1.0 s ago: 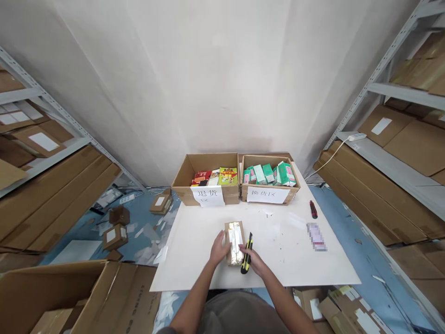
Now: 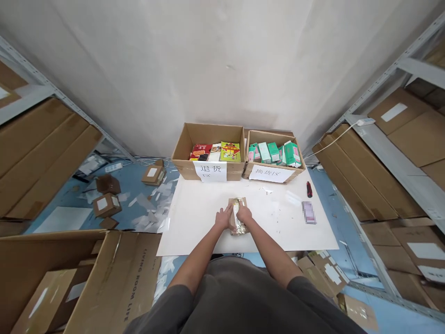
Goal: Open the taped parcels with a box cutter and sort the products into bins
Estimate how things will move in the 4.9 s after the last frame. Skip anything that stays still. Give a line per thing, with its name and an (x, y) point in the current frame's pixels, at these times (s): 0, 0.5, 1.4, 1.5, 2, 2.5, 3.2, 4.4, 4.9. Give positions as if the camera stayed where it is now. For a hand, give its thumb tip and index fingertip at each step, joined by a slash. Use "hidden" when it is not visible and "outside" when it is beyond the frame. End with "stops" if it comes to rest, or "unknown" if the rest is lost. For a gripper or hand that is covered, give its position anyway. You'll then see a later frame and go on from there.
small taped cardboard parcel: (238, 215) (236, 214) (238, 216) (238, 215) (219, 215) stops
yellow and black box cutter: (241, 207) (239, 209) (257, 233) (254, 234) (241, 217) (239, 225) (240, 228) hidden (236, 211)
left hand: (234, 233)/(235, 205) (233, 230)/(235, 205) (234, 230)/(237, 209) (234, 231)/(241, 216) (223, 228)/(230, 220) (222, 227)/(228, 216) (225, 219)/(228, 203) (223, 212)/(220, 203) (213, 229)/(223, 219)
right hand: (238, 214)/(240, 201) (236, 218)/(240, 205) (249, 231)/(260, 226) (248, 228)/(260, 226) (234, 216)/(244, 210) (236, 226)/(240, 229) (242, 228)/(241, 234) unknown

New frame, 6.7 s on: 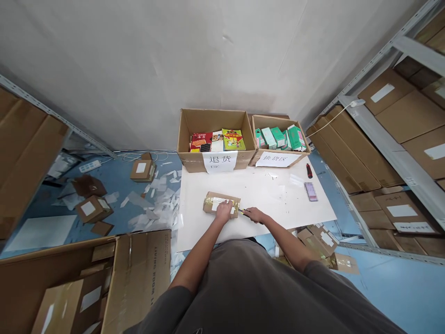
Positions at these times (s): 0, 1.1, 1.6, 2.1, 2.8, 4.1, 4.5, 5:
small taped cardboard parcel: (222, 205) (222, 205) (222, 207) (226, 205) (234, 205) (221, 203) (220, 203) (214, 203)
yellow and black box cutter: (245, 212) (244, 214) (258, 206) (247, 204) (268, 209) stops
left hand: (230, 219)/(232, 204) (230, 204)/(228, 195) (230, 203)/(228, 196) (232, 204)/(226, 197) (232, 210)/(225, 198) (216, 211)/(220, 205) (221, 225)/(219, 204) (217, 226)/(214, 211)
right hand: (242, 212)/(247, 217) (244, 216)/(245, 215) (255, 210)/(258, 209) (240, 199)/(245, 198) (270, 201)/(268, 205) (233, 204)/(230, 200) (231, 207)/(229, 209) (221, 203)/(217, 202)

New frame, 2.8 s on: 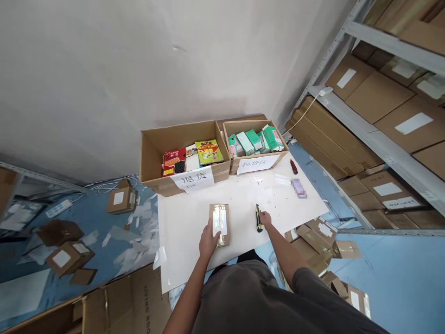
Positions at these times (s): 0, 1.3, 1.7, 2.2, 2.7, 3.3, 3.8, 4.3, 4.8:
small taped cardboard parcel: (220, 225) (205, 226) (204, 226) (199, 227) (198, 228) (200, 229) (202, 232) (199, 231) (177, 232)
pink illustrated product box: hidden (205, 228) (205, 228) (205, 228) (205, 228) (205, 228) (205, 236) (199, 235) (225, 218)
white foam wrapping sleeve: hidden (205, 228) (205, 228) (205, 228) (205, 228) (205, 228) (205, 235) (200, 235) (226, 217)
left hand: (218, 231)/(209, 218) (201, 236)/(205, 228) (208, 251)/(203, 227) (205, 252)/(199, 236) (198, 253)/(198, 252) (194, 256)/(195, 257) (195, 257)/(195, 256) (194, 253)/(195, 252) (171, 258)/(173, 257)
right hand: (259, 210)/(259, 214) (218, 224)/(215, 219) (216, 229)/(216, 230) (206, 225)/(201, 226) (198, 214)/(190, 203) (199, 237)/(192, 220) (203, 234)/(199, 217) (188, 222)/(185, 215) (220, 209)/(214, 202)

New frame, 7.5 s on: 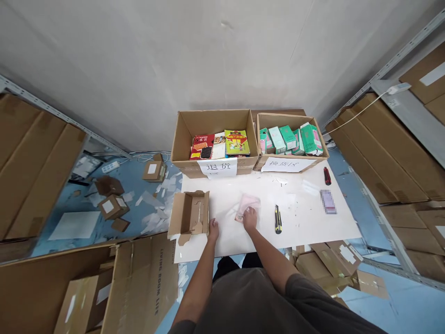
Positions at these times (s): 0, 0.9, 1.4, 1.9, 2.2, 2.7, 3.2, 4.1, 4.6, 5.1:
pink illustrated product box: (248, 209) (244, 209) (244, 206) (238, 191) (245, 188) (244, 190) (247, 187) (247, 185) (245, 187) (234, 184)
white foam wrapping sleeve: (228, 212) (287, 209) stops
left hand: (219, 221)/(217, 217) (240, 215)/(238, 213) (245, 214)/(243, 208) (237, 214)/(229, 194) (238, 211)/(231, 195) (243, 220)/(233, 190) (241, 209)/(234, 191) (242, 207)/(234, 186) (250, 214)/(239, 189) (234, 203)/(222, 182)
right hand: (241, 215)/(241, 214) (255, 230)/(250, 214) (260, 217)/(260, 206) (262, 212)/(257, 194) (262, 211)/(259, 191) (261, 211)/(263, 189) (266, 212)/(264, 192) (267, 209)/(265, 190) (265, 205)/(266, 184) (257, 192)/(253, 179)

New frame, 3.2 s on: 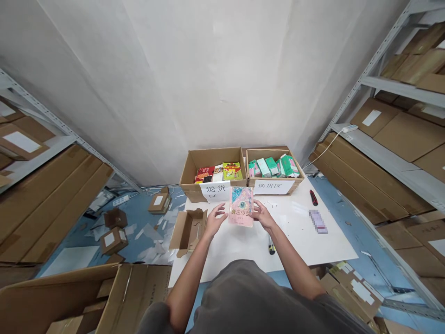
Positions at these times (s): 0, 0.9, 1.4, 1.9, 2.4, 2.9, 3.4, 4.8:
pink illustrated product box: (241, 207) (241, 204) (240, 207) (230, 204) (213, 179) (203, 176) stops
white foam wrapping sleeve: (280, 224) (280, 224) (280, 224) (280, 224) (280, 224) (280, 224) (259, 226) (186, 229)
left hand: (230, 214)/(226, 203) (231, 213)/(226, 198) (236, 216)/(230, 200) (225, 209)/(217, 196) (198, 178)/(192, 171) (198, 188)/(195, 182) (231, 239)/(227, 228) (184, 257)/(187, 245)
right hand: (249, 215)/(249, 201) (249, 212)/(249, 199) (250, 212)/(252, 197) (243, 201)/(241, 193) (213, 175)/(216, 168) (222, 187)/(224, 182) (258, 234)/(257, 226) (186, 234)/(187, 233)

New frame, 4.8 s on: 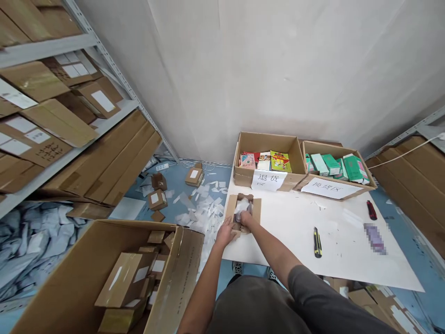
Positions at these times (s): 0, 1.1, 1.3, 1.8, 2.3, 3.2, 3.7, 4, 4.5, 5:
small taped cardboard parcel: (243, 214) (279, 211) (316, 222) outside outside hidden hidden hidden hidden hidden
white foam wrapping sleeve: (243, 210) (293, 216) (347, 235) outside hidden hidden hidden hidden hidden hidden
left hand: (233, 233)/(236, 224) (268, 231)/(270, 231) (305, 243)/(305, 242) outside outside outside/(196, 329) outside outside outside (127, 293)/(111, 289)
right hand: (236, 213)/(237, 212) (287, 237)/(284, 234) (322, 253)/(319, 249) outside outside (245, 310)/(237, 293) outside (121, 329)/(97, 324) (107, 301)/(83, 303) (143, 271)/(125, 270)

